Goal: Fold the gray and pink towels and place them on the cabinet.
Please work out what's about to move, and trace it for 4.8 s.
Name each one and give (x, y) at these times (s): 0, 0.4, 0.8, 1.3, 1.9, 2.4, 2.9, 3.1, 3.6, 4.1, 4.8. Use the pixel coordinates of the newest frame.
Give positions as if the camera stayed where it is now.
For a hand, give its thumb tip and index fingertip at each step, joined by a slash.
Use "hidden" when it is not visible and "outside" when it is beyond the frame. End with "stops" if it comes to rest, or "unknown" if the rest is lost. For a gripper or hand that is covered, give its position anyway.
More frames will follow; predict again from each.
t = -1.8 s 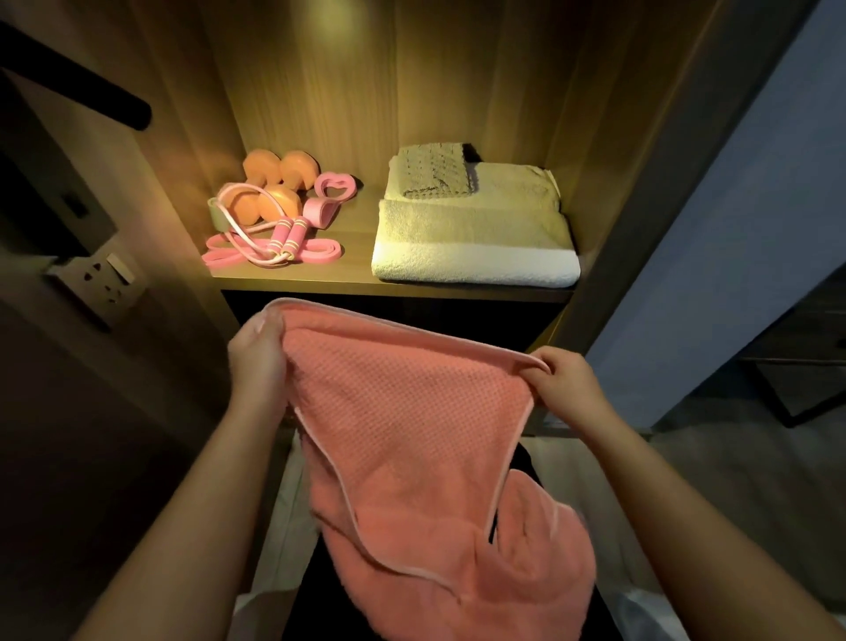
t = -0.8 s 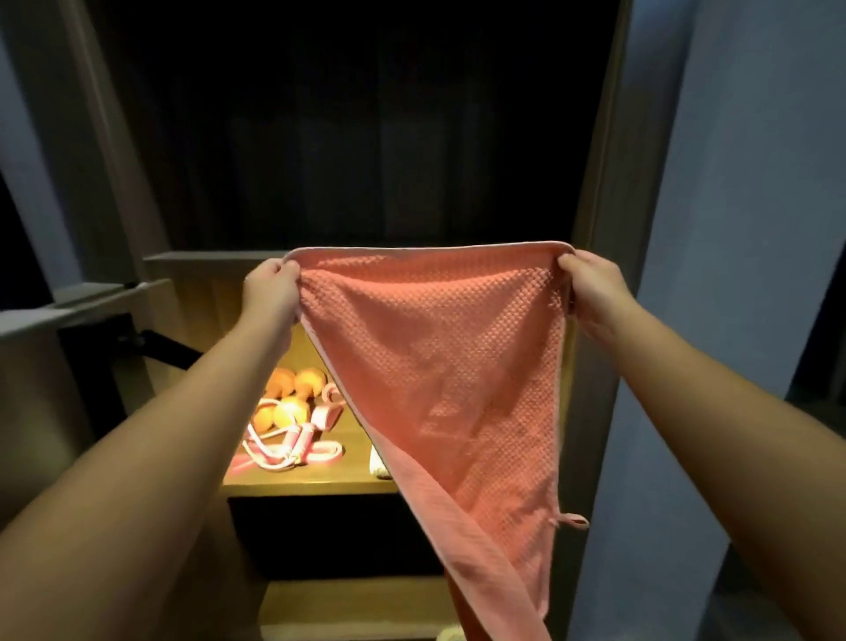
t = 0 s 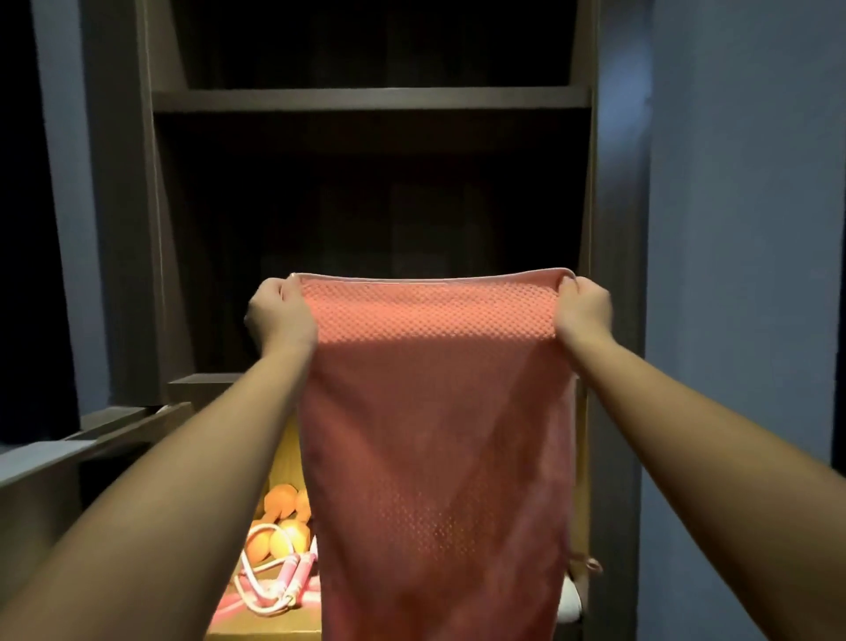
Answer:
pink towel: (440, 456) (435, 473) (425, 529) outside outside outside outside outside outside outside outside
left hand: (286, 274)/(299, 294) (280, 297)/(294, 317) (301, 369)/(308, 375) (234, 415)/(255, 422) (284, 600)/(313, 590) outside outside outside outside outside outside
right hand: (569, 276)/(551, 291) (543, 307)/(532, 314) (544, 368)/(525, 381) (613, 403)/(583, 419) (615, 587)/(597, 602) outside outside outside outside outside outside

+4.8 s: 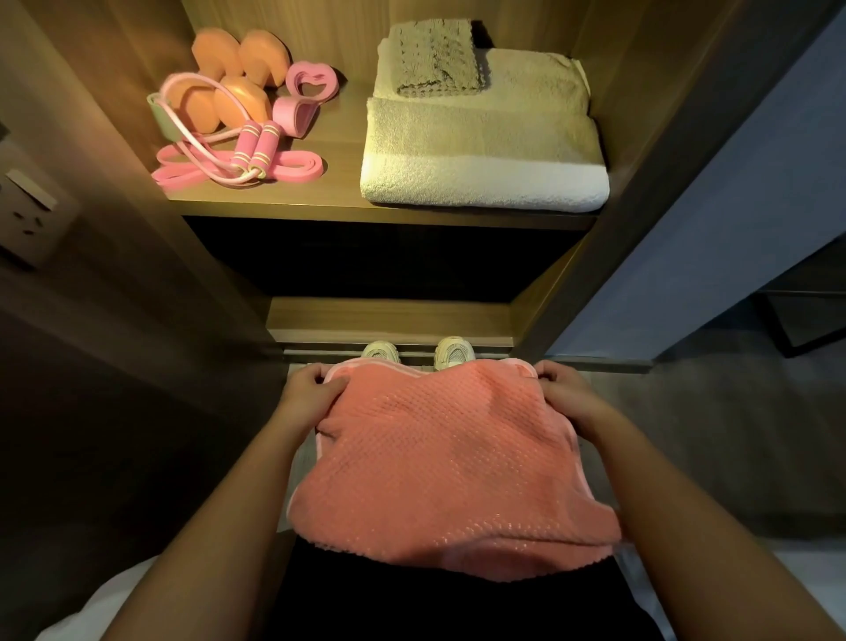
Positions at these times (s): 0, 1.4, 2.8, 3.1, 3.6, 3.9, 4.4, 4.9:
pink towel: (447, 469) (415, 300) (410, 242) (425, 266) (438, 213) (460, 252) (432, 200) (428, 255)
left hand: (344, 375)/(344, 380) (262, 153)/(263, 143) (254, 140)/(250, 105) (282, 177)/(285, 180) (240, 54)/(247, 79) (289, 145)/(299, 146) (221, 41)/(239, 66) (243, 83)/(282, 106)
right hand: (522, 385)/(519, 387) (591, 232)/(578, 223) (601, 149)/(594, 129) (595, 141)/(584, 146) (673, 53)/(643, 80) (656, 76)/(636, 93) (650, 82)/(625, 107) (640, 93)/(619, 120)

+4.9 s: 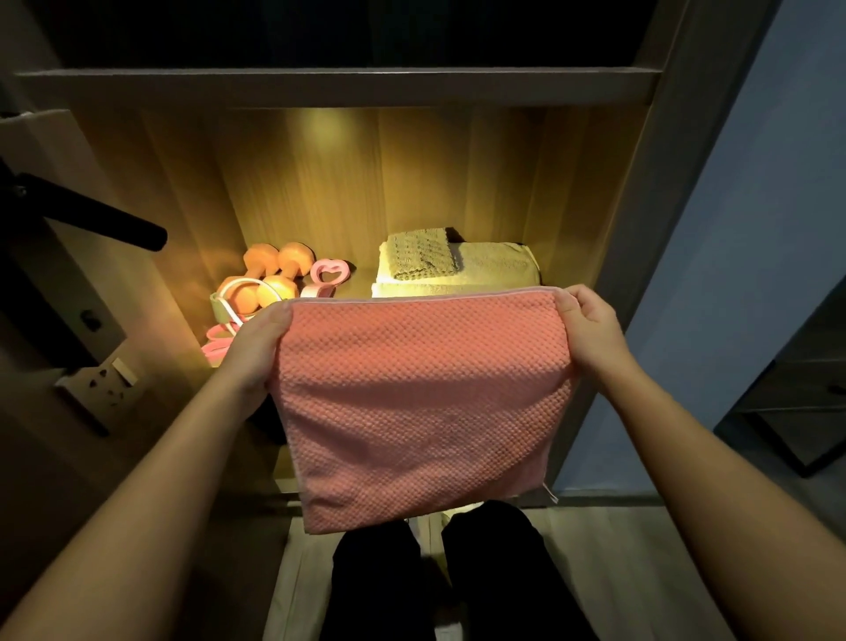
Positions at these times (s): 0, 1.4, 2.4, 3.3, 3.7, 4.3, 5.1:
pink towel: (420, 403) outside (444, 608) (453, 539) (452, 578) (451, 545) (445, 529)
left hand: (292, 298)/(315, 308) (288, 620)/(322, 626) (331, 551)/(322, 568) (312, 480)/(326, 489) (338, 526)/(338, 544) (319, 517)/(317, 543) (316, 513)/(316, 538)
right hand: (555, 285)/(545, 301) (594, 581)/(579, 598) (530, 520)/(544, 543) (578, 453)/(561, 457) (545, 517)/(548, 540) (572, 495)/(572, 505) (564, 500)/(568, 524)

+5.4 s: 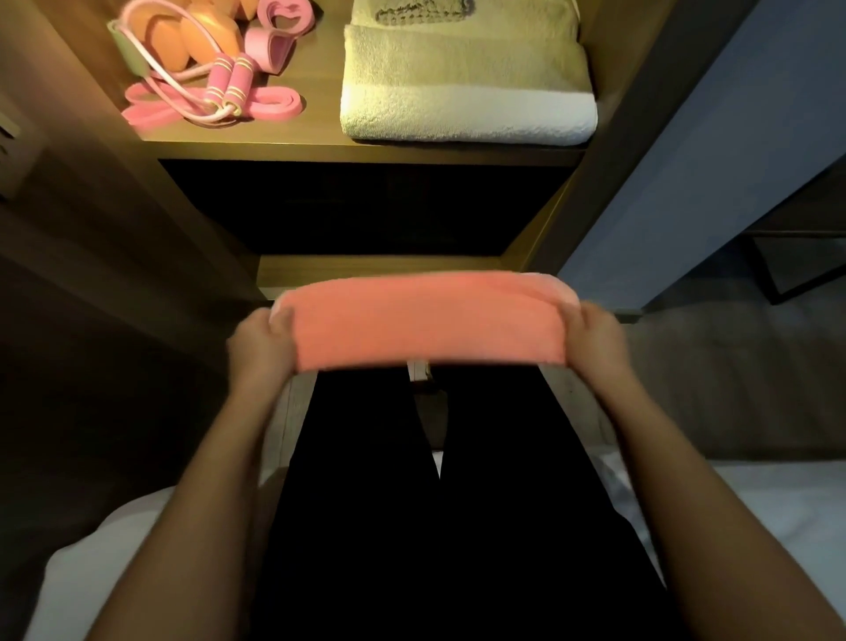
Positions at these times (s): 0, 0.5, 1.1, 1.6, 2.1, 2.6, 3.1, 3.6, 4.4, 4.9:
pink towel: (427, 320) (420, 326) (427, 369) (429, 365) (428, 362) (427, 314) (447, 301) (431, 301) (393, 264) (377, 274)
left hand: (295, 304)/(300, 326) (286, 324)/(290, 347) (300, 333)/(314, 367) (292, 321)/(303, 344) (304, 311)/(312, 334) (307, 260)/(311, 265) (421, 247)/(424, 251) (437, 265)/(423, 270) (358, 228)/(357, 240) (336, 217)/(333, 224)
right hand: (556, 298)/(548, 315) (553, 313)/(550, 334) (534, 333)/(530, 362) (551, 302)/(540, 322) (535, 308)/(526, 333) (528, 268)/(521, 263) (456, 259)/(450, 238) (453, 250)/(430, 276) (460, 304)/(445, 275) (457, 328)/(437, 314)

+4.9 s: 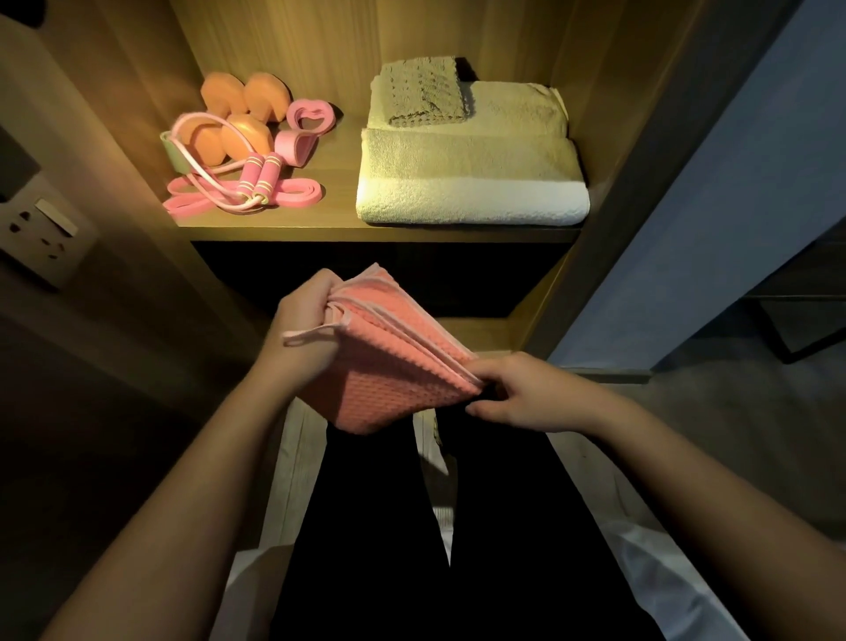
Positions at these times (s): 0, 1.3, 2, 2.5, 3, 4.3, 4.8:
pink towel: (387, 354) (445, 386) (445, 350) (441, 362) (455, 380) (455, 403) (458, 399)
left hand: (351, 301)/(347, 309) (394, 361)/(404, 344) (363, 302)/(368, 291) (405, 325)/(414, 361) (440, 379)/(436, 397) (413, 400)/(436, 375) (400, 347)/(430, 346)
right hand: (464, 406)/(445, 391) (490, 350)/(480, 312) (469, 319)/(455, 302) (444, 327)/(438, 317) (454, 338)/(441, 332) (462, 319)/(450, 325) (467, 315)/(449, 309)

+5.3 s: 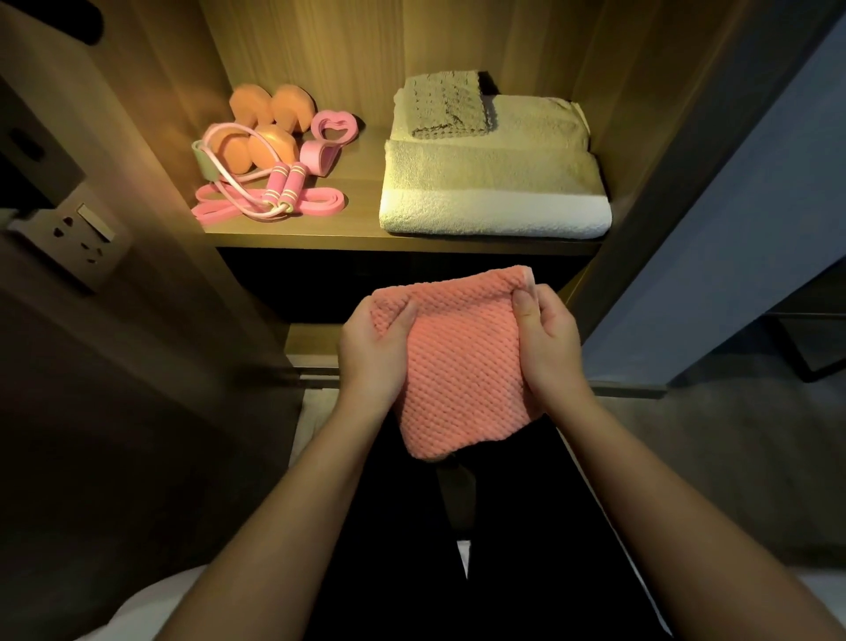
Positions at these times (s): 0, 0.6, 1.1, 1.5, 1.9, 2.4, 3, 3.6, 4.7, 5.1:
pink towel: (463, 361) (480, 334) (505, 318) (474, 320) (470, 338) (471, 342) (518, 300) (496, 272) (540, 175) (556, 173)
left hand: (412, 299)/(406, 292) (424, 286)/(427, 302) (451, 323)/(439, 321) (422, 307)/(418, 295) (418, 279)/(420, 291) (402, 277)/(408, 296) (443, 281)/(440, 296) (475, 252)/(475, 242) (504, 155)/(495, 168) (527, 148)/(518, 164)
right hand: (519, 289)/(509, 313) (550, 273)/(532, 301) (593, 278)/(567, 295) (548, 317)/(534, 310) (529, 291)/(509, 307) (503, 320)/(485, 322) (529, 297)/(531, 257) (542, 267)/(515, 290) (598, 172)/(587, 177) (600, 184)/(593, 192)

